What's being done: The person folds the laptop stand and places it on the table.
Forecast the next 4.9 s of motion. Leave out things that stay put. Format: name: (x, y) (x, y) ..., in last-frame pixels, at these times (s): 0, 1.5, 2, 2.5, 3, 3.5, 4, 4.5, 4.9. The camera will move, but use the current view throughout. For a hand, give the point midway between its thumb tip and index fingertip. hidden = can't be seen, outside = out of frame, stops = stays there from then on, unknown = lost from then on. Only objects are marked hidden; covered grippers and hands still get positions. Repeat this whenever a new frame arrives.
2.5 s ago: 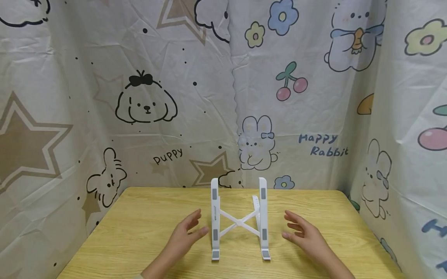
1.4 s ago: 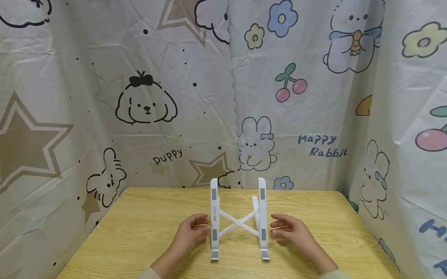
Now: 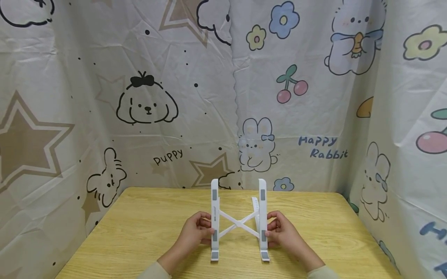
white folding laptop stand: (239, 223) (239, 220) (239, 218) (239, 217) (239, 215) stops
left hand: (214, 221) (216, 220) (218, 219) (219, 219) (220, 219) (221, 219) (223, 219) stops
right hand: (263, 223) (261, 222) (260, 222) (259, 222) (257, 221) (256, 221) (253, 221) stops

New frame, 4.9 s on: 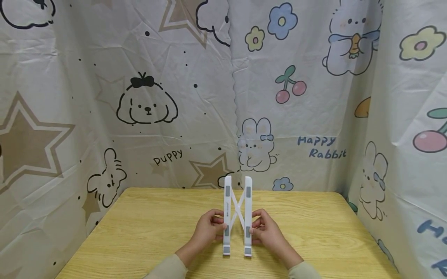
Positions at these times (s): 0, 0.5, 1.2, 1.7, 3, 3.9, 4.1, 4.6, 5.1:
white folding laptop stand: (238, 212) (238, 213) (239, 214) (239, 215) (239, 215) (250, 217) (251, 217) (252, 218) (258, 221)
left hand: (226, 218) (228, 218) (232, 218) (234, 218) (233, 243) (233, 238) (234, 241) stops
right hand: (248, 221) (246, 221) (244, 220) (243, 220) (242, 179) (263, 186) (262, 183) (262, 186) (270, 194)

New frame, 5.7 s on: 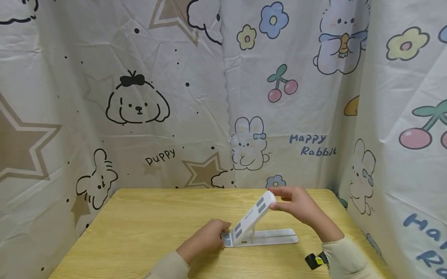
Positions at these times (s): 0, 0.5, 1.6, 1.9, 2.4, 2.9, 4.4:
left hand: (227, 233) (262, 206) (272, 198) (269, 194) (268, 195) (264, 195) (260, 196)
right hand: (267, 197) (280, 214) (288, 234) (287, 240) (286, 241) (281, 248) (271, 250)

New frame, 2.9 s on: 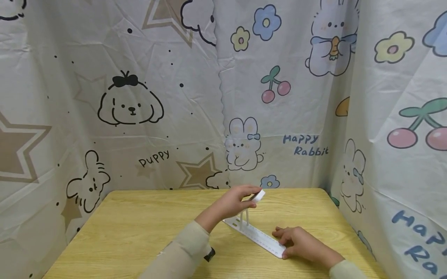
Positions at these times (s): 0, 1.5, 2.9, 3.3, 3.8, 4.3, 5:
white folding laptop stand: (247, 220) (245, 222) (235, 226) (232, 228) (229, 228) stops
left hand: (258, 195) (254, 196) (240, 200) (233, 200) (228, 199) (223, 200) (218, 212)
right hand: (276, 247) (266, 250) (247, 255) (241, 257) (234, 258) (231, 255) (236, 223)

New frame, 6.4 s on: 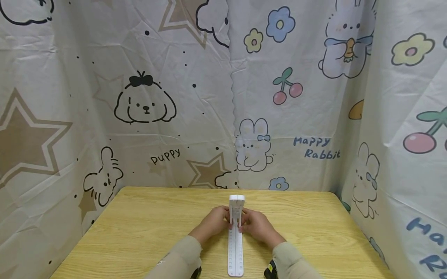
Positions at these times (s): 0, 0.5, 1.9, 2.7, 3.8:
white folding laptop stand: (236, 226) (237, 226) (237, 228) (237, 232) (237, 238)
left hand: (231, 224) (231, 218) (234, 208) (234, 224) (233, 234)
right hand: (240, 227) (238, 220) (239, 209) (239, 223) (239, 234)

